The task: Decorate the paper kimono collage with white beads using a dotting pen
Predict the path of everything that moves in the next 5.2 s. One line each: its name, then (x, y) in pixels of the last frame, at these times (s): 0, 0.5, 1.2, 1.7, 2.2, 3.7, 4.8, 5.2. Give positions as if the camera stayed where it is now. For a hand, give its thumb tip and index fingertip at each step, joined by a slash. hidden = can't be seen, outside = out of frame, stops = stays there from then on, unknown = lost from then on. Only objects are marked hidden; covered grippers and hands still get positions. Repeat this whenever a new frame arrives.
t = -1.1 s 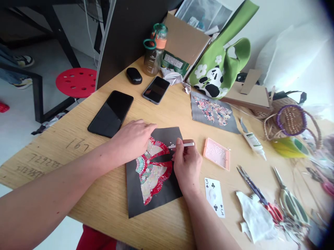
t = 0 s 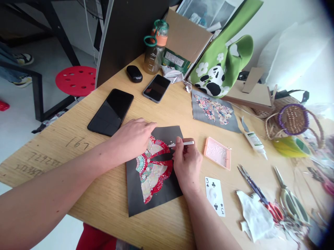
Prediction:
white dotting pen: (182, 144) (181, 144) (182, 144) (190, 147) (241, 170) (257, 156) (237, 151) (243, 154)
left hand: (147, 133)/(155, 127) (148, 133)/(156, 128) (147, 132)/(156, 127) (147, 133)/(157, 124) (148, 127)/(158, 117) (155, 132)/(156, 120) stops
right hand: (179, 140)/(178, 147) (178, 140)/(176, 147) (179, 140)/(177, 147) (187, 142)/(184, 148) (243, 164)/(227, 168) (265, 152)/(244, 158) (235, 146)/(228, 154) (245, 148)/(233, 156)

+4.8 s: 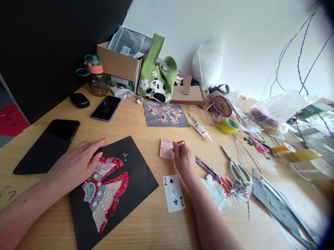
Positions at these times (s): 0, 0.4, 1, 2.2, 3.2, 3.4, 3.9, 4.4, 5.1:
white dotting pen: (178, 145) (181, 146) (192, 194) (187, 194) (188, 192) (189, 191) (187, 189) (185, 191) (184, 192)
right hand: (175, 142)/(175, 150) (179, 141)/(177, 150) (192, 188)/(187, 198) (185, 188)/(182, 198) (186, 185)/(183, 196) (186, 183)/(184, 196) (185, 181)/(183, 195) (183, 182)/(182, 196) (182, 183)/(182, 199)

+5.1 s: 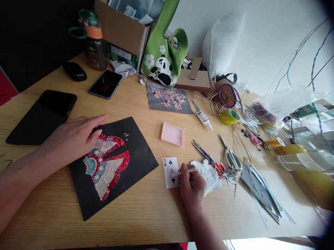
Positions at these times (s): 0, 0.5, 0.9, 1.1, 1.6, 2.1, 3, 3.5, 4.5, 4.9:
white dotting pen: (184, 172) (183, 173) (183, 174) (183, 174) (187, 173) (193, 183) (186, 184) (184, 184) (187, 183) (187, 184)
left hand: (100, 127)/(106, 116) (99, 128)/(106, 115) (99, 127)/(105, 115) (99, 127)/(106, 115) (105, 132)/(112, 118) (160, 199)/(169, 189) (163, 201)/(168, 188) stops
right hand: (183, 164)/(180, 178) (182, 165)/(179, 179) (181, 165)/(178, 181) (181, 166)/(179, 181) (186, 165)/(182, 179) (188, 179)/(185, 185) (182, 180)/(180, 187) (182, 178)/(179, 187) (184, 178)/(182, 185) (184, 179)/(182, 187)

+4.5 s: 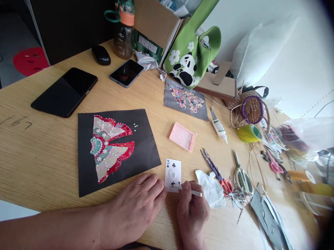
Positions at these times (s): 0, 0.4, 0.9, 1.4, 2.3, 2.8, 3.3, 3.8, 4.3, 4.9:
white dotting pen: (188, 190) (188, 191) (194, 192) (195, 188) (204, 186) (202, 183) (199, 172) (189, 166) (186, 164) (179, 190)
left hand: (159, 201)/(165, 190) (159, 202)/(164, 190) (159, 202)/(165, 190) (159, 201)/(166, 189) (159, 201)/(166, 190) (157, 204)/(168, 198) (163, 205)/(168, 202) (165, 206)/(168, 203) (141, 191)/(149, 195) (151, 171)/(147, 173)
right hand: (186, 184)/(182, 191) (186, 185)/(182, 193) (192, 185)/(187, 191) (197, 180)/(188, 190) (208, 179)/(202, 182) (205, 179)/(199, 179) (202, 170)/(196, 168) (192, 167)/(187, 163) (188, 165)/(182, 162) (184, 193)/(177, 188)

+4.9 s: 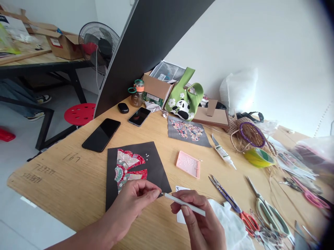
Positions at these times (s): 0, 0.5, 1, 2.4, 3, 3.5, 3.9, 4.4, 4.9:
white dotting pen: (184, 203) (183, 205) (181, 205) (208, 164) (214, 163) (207, 165) (212, 184) (220, 184) (227, 186)
left hand: (163, 189)/(160, 196) (161, 190)/(160, 195) (158, 188)/(159, 192) (180, 194)/(175, 194) (192, 185)/(177, 187) (188, 215)/(167, 221) (185, 225)/(171, 227) (190, 179)/(180, 186) (188, 160)/(183, 159)
right hand: (187, 205)/(182, 202) (184, 208)/(179, 205) (181, 208)/(176, 203) (207, 159)/(205, 165) (213, 160)/(211, 165) (206, 161)/(204, 166) (211, 180)/(208, 182) (221, 181)/(216, 183) (228, 183)/(223, 184)

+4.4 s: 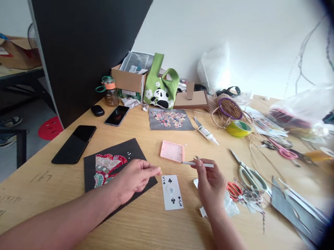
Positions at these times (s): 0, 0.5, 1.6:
white dotting pen: (198, 164) (204, 164) (204, 164)
left hand: (165, 168)/(159, 177) (171, 149)/(167, 149) (178, 147)/(176, 141)
right hand: (198, 161)/(196, 164) (205, 161)/(202, 163) (206, 161)/(202, 165)

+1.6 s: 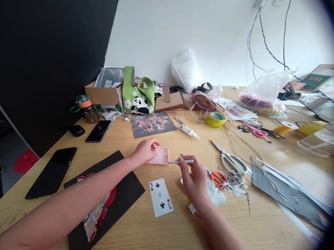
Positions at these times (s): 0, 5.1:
white dotting pen: (181, 162) (164, 150)
right hand: (181, 158)/(180, 163) (162, 148)/(165, 153)

